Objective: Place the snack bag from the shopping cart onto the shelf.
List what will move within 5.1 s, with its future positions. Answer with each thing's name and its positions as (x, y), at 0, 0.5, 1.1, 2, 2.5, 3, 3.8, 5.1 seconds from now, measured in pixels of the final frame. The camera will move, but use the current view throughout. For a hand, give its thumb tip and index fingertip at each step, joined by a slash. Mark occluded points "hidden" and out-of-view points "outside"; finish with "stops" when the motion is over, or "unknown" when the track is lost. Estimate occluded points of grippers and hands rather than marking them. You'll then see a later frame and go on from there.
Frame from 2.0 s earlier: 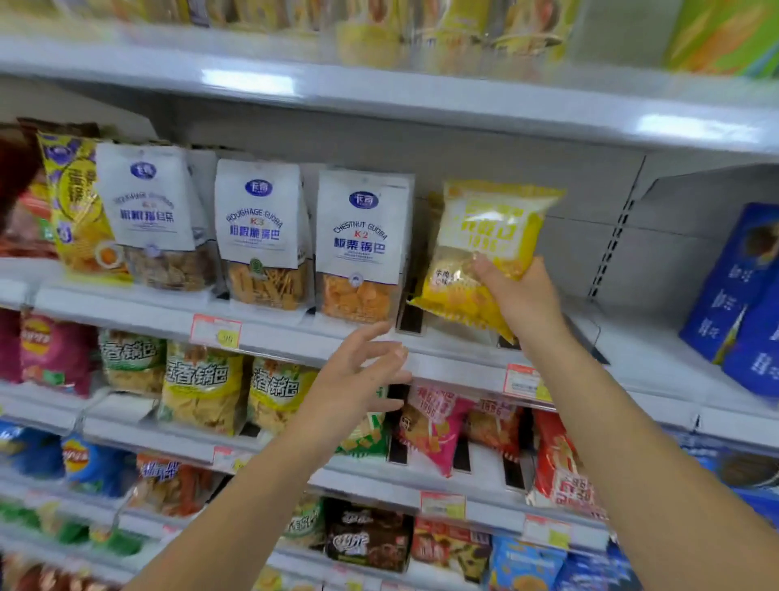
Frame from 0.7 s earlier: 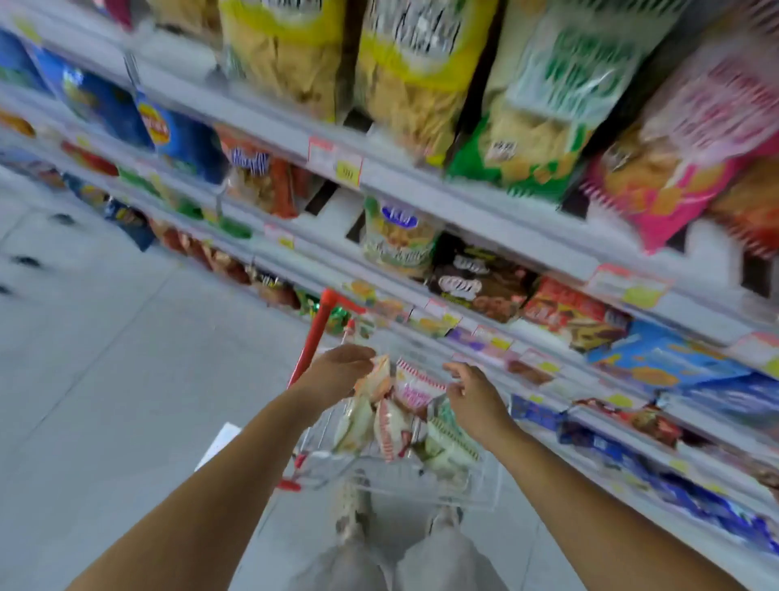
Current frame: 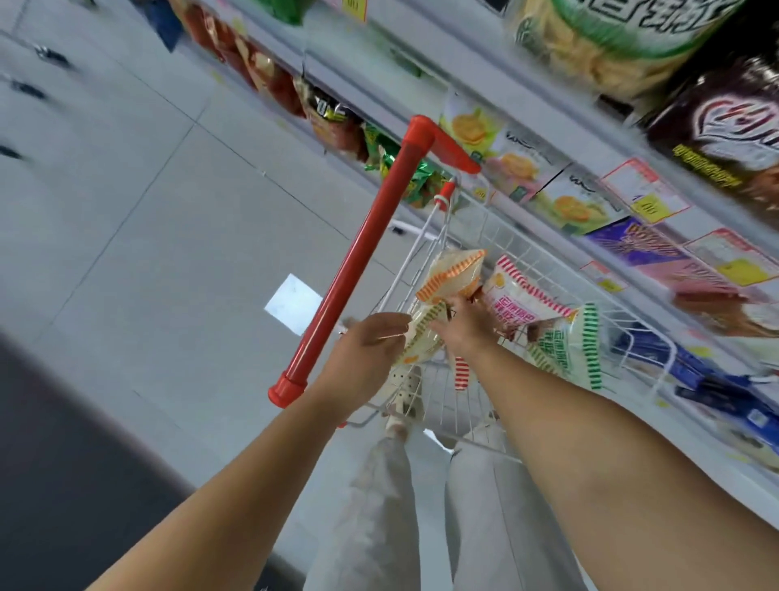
olive-green snack bag: (421, 331) (450, 326) (438, 313) (405, 326) (490, 314) (374, 343) (492, 300) hidden
red snack bag: (459, 366) (459, 366) (459, 366) (489, 357) (468, 355) (452, 353) (759, 345) hidden
left hand: (394, 341)/(413, 323) (443, 370)/(426, 296) (457, 341)/(444, 305) (415, 348)/(416, 316) (515, 340)/(493, 299) (394, 380)/(376, 326) (528, 371)/(489, 266) unknown
right hand: (424, 325)/(439, 301) (490, 301)/(481, 299) (476, 320)/(496, 310) (498, 356)/(498, 331) (629, 380)/(621, 355) (462, 336)/(477, 326) (698, 393)/(715, 441) unknown

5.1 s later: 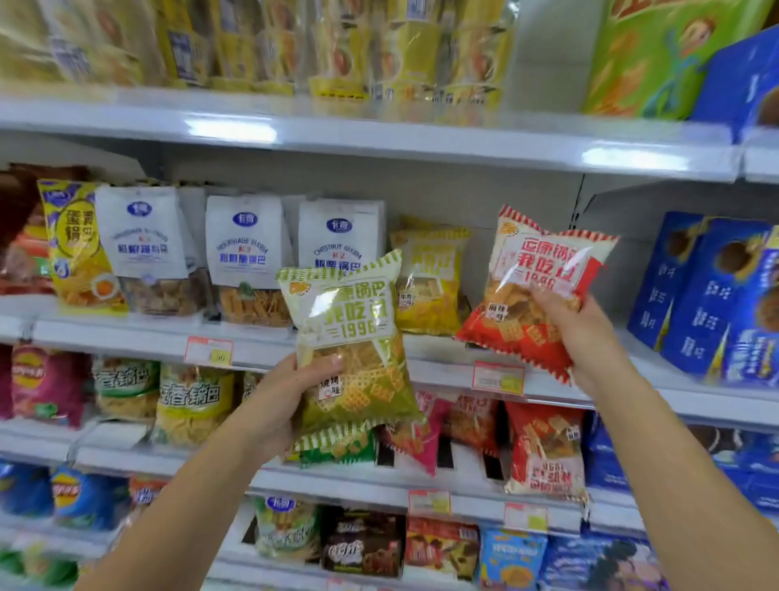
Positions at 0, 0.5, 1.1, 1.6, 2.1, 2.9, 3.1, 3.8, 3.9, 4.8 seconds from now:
olive-green snack bag: (349, 349) (446, 279) (473, 269) (482, 267) (526, 252) (516, 259) (514, 261) (525, 270) (514, 267) (514, 267)
red snack bag: (536, 292) (522, 258) (479, 259) (477, 261) (482, 249) (491, 228) stops
left hand: (359, 356)/(355, 336) (437, 281)/(416, 269) (452, 278)/(438, 271) (459, 279)/(446, 267) (513, 256)/(485, 236) (481, 304)/(495, 245) (475, 305)/(501, 248) (481, 312)/(511, 282) (466, 334)/(490, 317) outside
right hand: (524, 281)/(537, 281) (511, 248)/(521, 246) (478, 248)/(496, 244) (478, 281)/(498, 264) (550, 198)/(509, 229) (492, 276)/(516, 240) (502, 295)/(516, 254) (509, 303)/(512, 281) (517, 296)/(507, 282) outside

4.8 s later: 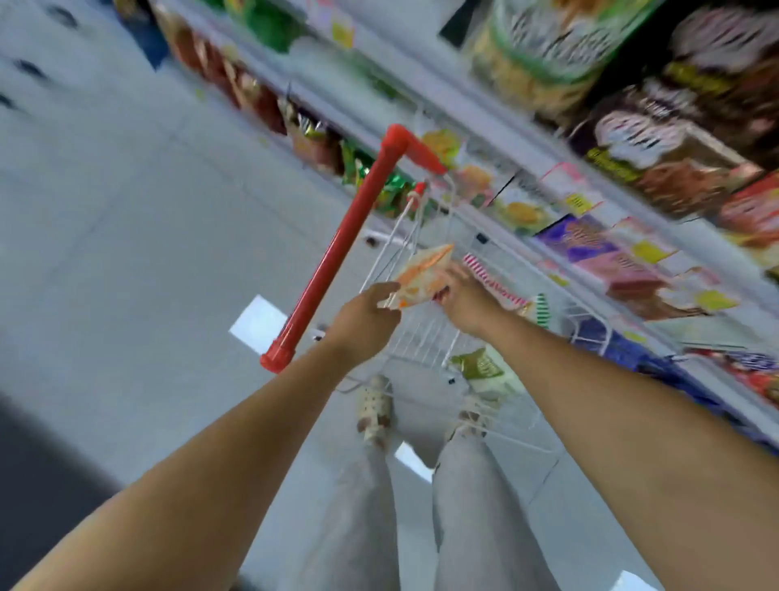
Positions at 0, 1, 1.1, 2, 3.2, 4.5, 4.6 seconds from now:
orange snack bag: (420, 278) (467, 316) (456, 316) (562, 212) hidden hidden hidden
olive-green snack bag: (487, 369) (487, 369) (487, 369) outside hidden hidden hidden
left hand: (394, 310)/(401, 285) (459, 341)/(443, 312) (458, 338)/(430, 318) (594, 273)/(563, 183) unknown
right hand: (442, 297)/(431, 267) (527, 282)/(516, 296) (519, 328)/(526, 342) outside unknown

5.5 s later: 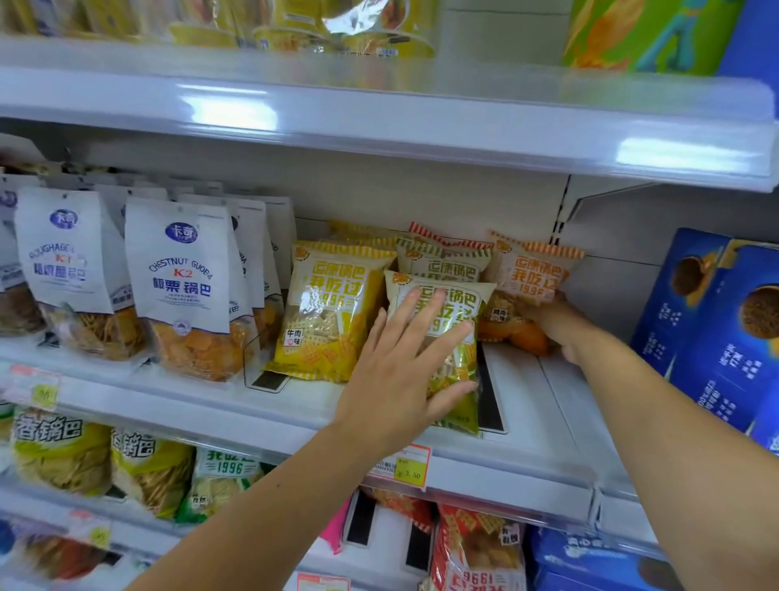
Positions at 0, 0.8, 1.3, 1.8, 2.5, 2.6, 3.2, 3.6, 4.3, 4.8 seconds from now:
orange snack bag: (526, 292) hidden hidden hidden hidden hidden hidden hidden (528, 266) (528, 266)
pink snack bag: outside outside outside outside outside outside outside outside (194, 546) (300, 407)
green and white snack bag: hidden outside outside outside outside outside outside outside (385, 581) (575, 329)
left hand: (465, 377)/(459, 326) outside outside outside outside outside outside outside (157, 582)/(206, 536) (283, 433)/(324, 392)
right hand: (511, 304)/(523, 293) outside outside outside outside outside outside outside (347, 567)/(418, 518) (546, 323)/(606, 319)

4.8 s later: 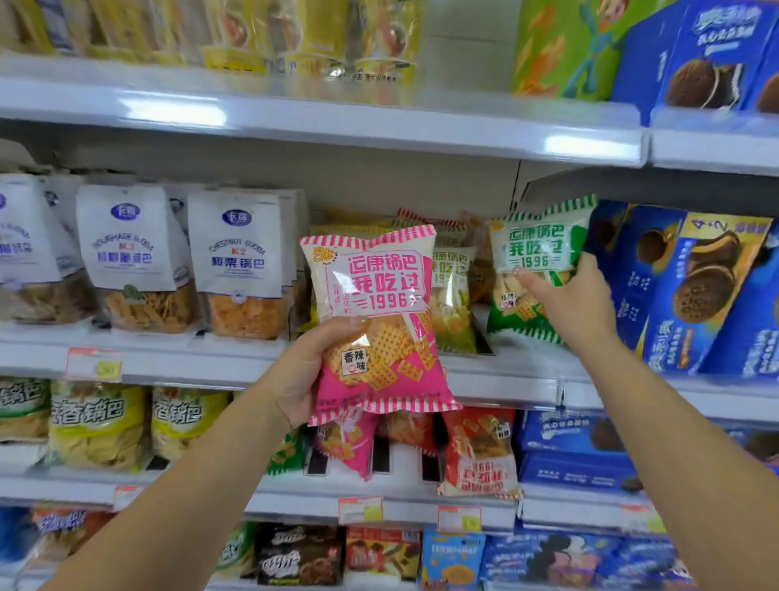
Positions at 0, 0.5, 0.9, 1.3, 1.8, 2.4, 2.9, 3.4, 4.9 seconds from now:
pink snack bag: (377, 324) (401, 301) (451, 296) (537, 269) (522, 311) stops
green and white snack bag: (539, 269) (499, 288) (499, 250) (499, 250) (499, 250) (499, 250) (499, 250) (499, 250) hidden
left hand: (375, 337)/(386, 319) (394, 307)/(405, 298) (461, 299)/(457, 293) (481, 272)/(466, 241) (463, 301)/(447, 268) (379, 313)/(342, 254) (383, 324)/(350, 269) (445, 326)/(445, 288) (148, 327)/(146, 275)
right hand: (520, 267)/(557, 263) (497, 270)/(515, 274) (524, 261)/(539, 251) (523, 295)/(562, 249) (525, 303)/(536, 288) (391, 302)/(401, 263) (416, 322)/(445, 286) (493, 305)/(523, 281) (186, 317)/(213, 272)

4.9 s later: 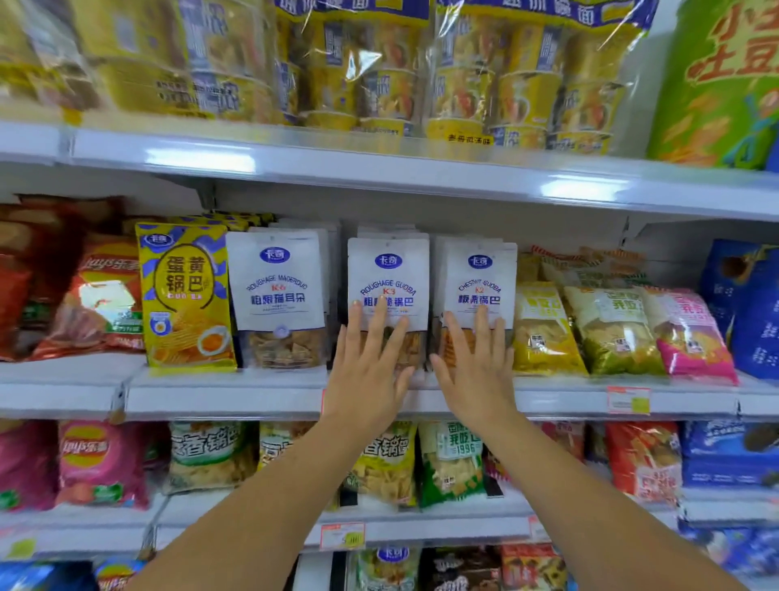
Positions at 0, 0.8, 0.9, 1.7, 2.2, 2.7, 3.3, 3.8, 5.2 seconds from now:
left hand: (407, 365)/(397, 317) (245, 363)/(249, 312) (247, 366)/(259, 315) (124, 345)/(133, 290) outside outside outside outside outside
right hand: (435, 355)/(451, 312) (261, 358)/(263, 307) (269, 358)/(272, 309) (161, 334)/(156, 292) (20, 302)/(54, 259) outside/(8, 246) outside outside outside

